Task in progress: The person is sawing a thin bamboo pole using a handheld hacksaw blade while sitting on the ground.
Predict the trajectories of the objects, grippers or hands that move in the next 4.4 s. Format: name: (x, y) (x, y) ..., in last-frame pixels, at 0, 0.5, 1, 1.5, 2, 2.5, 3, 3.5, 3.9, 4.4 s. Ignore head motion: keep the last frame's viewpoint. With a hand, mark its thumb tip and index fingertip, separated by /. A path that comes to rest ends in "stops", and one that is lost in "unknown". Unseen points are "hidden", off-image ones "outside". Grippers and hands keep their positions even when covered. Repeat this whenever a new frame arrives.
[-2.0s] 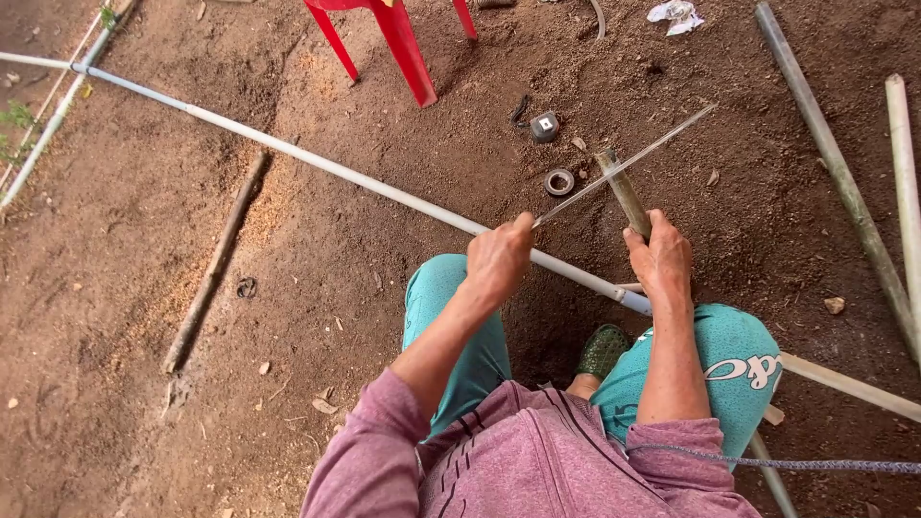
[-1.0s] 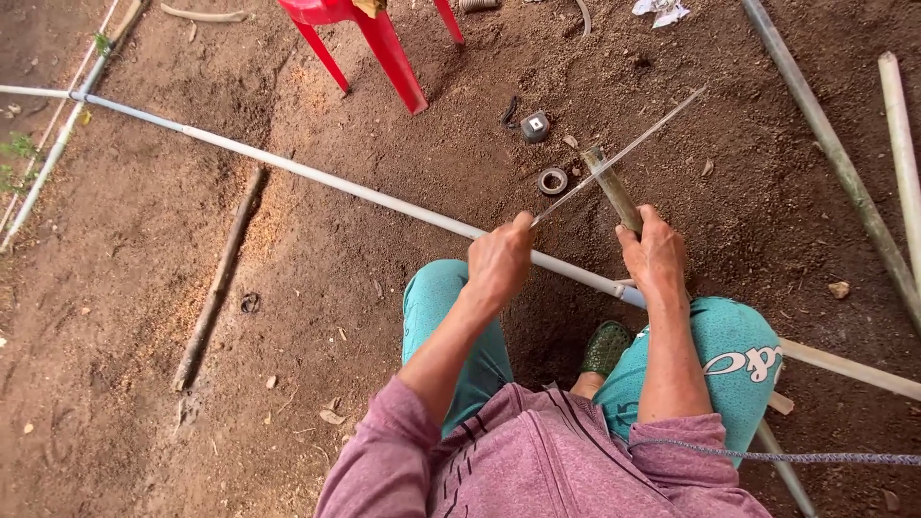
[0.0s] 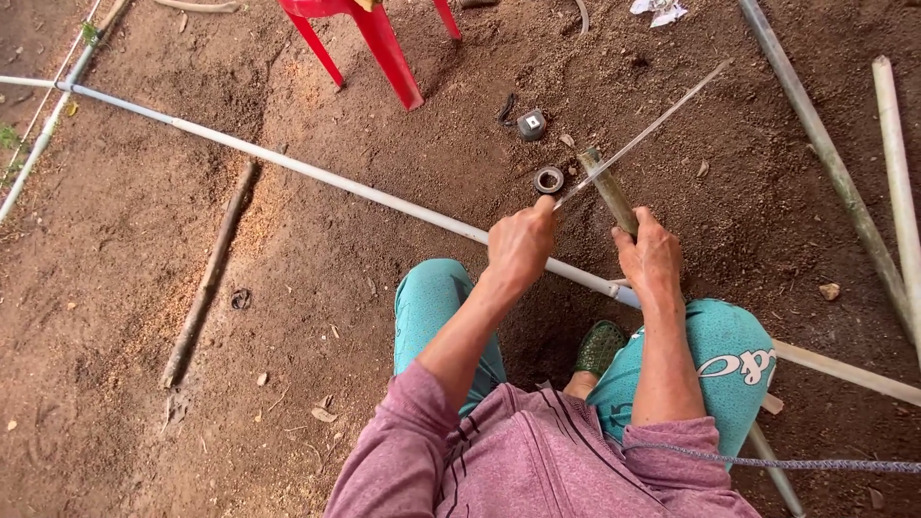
hacksaw blade: (640, 137) (651, 131) (642, 134) (637, 141) (641, 136) (630, 152) (629, 135) (637, 138) (637, 142) (623, 151)
thin greenish bamboo pole: (614, 199) (619, 198) (617, 197) (618, 197) (617, 197) (633, 191) (623, 190) stops
left hand: (548, 211)/(547, 224) (556, 208)/(554, 219) (545, 215)/(548, 223) (538, 218)/(543, 227) (544, 215)/(544, 223) (532, 222)/(531, 234) (543, 211)/(534, 223) (540, 209)/(537, 216) (544, 211)/(539, 223) (526, 227)/(527, 237)
right hand: (619, 230)/(626, 225) (621, 231)/(630, 224) (621, 229)/(629, 224) (623, 229)/(629, 223) (622, 230)/(628, 223) (637, 223)/(647, 216) (629, 220)/(637, 213) (621, 215)/(639, 212) stops

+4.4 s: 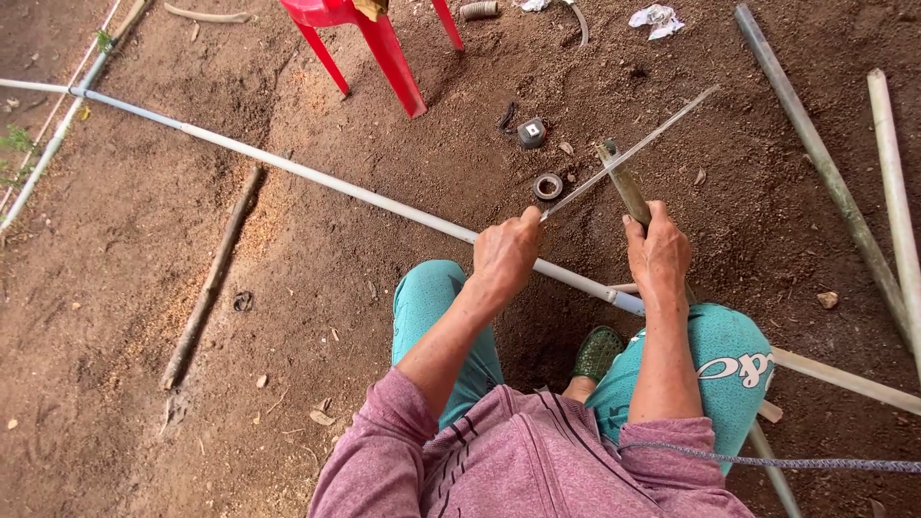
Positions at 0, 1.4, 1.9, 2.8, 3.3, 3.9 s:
hacksaw blade: (629, 152) (639, 150) (633, 155) (652, 139) (654, 139) (631, 157)
left hand: (531, 226)/(532, 237) (545, 219)/(541, 231) (536, 222)/(533, 234) (555, 212)/(553, 225) (555, 214)/(554, 224) (531, 227)/(532, 238)

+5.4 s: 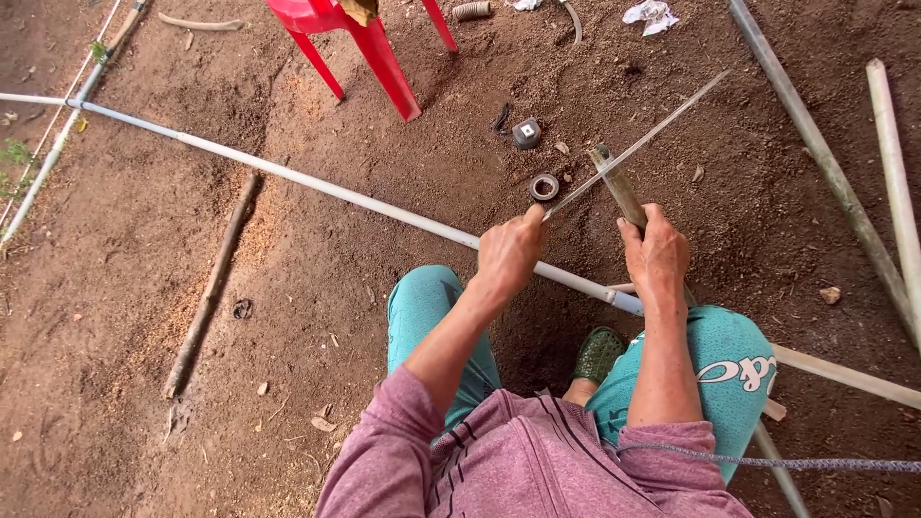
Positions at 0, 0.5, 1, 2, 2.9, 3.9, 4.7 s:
hacksaw blade: (635, 145) (647, 137) (625, 149) (638, 135) (639, 145) (619, 159) (623, 152)
left hand: (540, 219)/(537, 229) (551, 213)/(548, 225) (534, 227)/(532, 238) (548, 217)/(544, 229) (547, 217)/(544, 227) (528, 232)/(526, 245) (535, 231)/(532, 243)

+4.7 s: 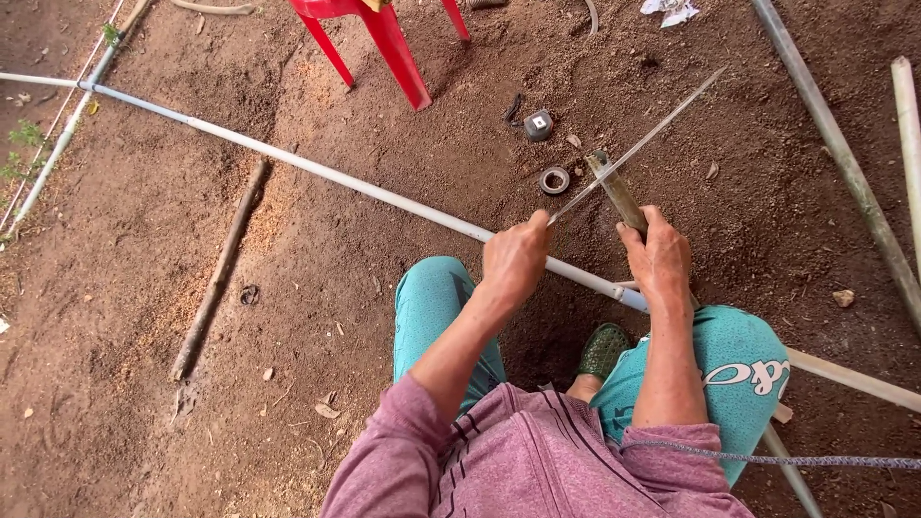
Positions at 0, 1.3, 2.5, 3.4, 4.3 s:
hacksaw blade: (636, 147) (625, 158) (644, 144) (615, 170) (660, 130)
left hand: (544, 226)/(540, 238) (534, 229)/(530, 242) (547, 217)/(545, 229) (520, 246)/(519, 254) (562, 214)/(557, 224)

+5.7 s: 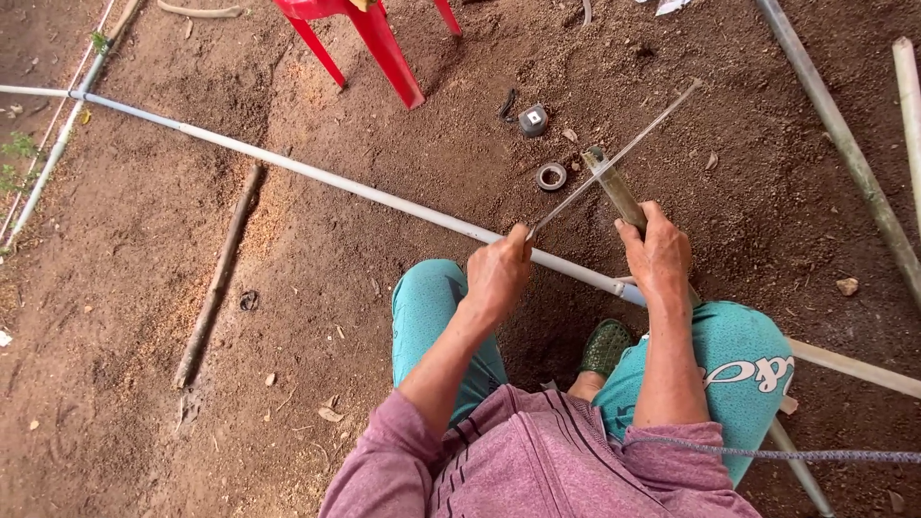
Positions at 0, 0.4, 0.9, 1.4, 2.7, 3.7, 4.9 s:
hacksaw blade: (613, 161) (619, 155) (635, 140) (646, 130) (595, 174) (594, 155) (627, 144)
left hand: (526, 237)/(523, 247) (533, 239)/(530, 250) (542, 224)/(541, 237) (554, 217)/(551, 230) (513, 249)/(506, 258) (516, 228)/(513, 243) (535, 218)/(528, 227)

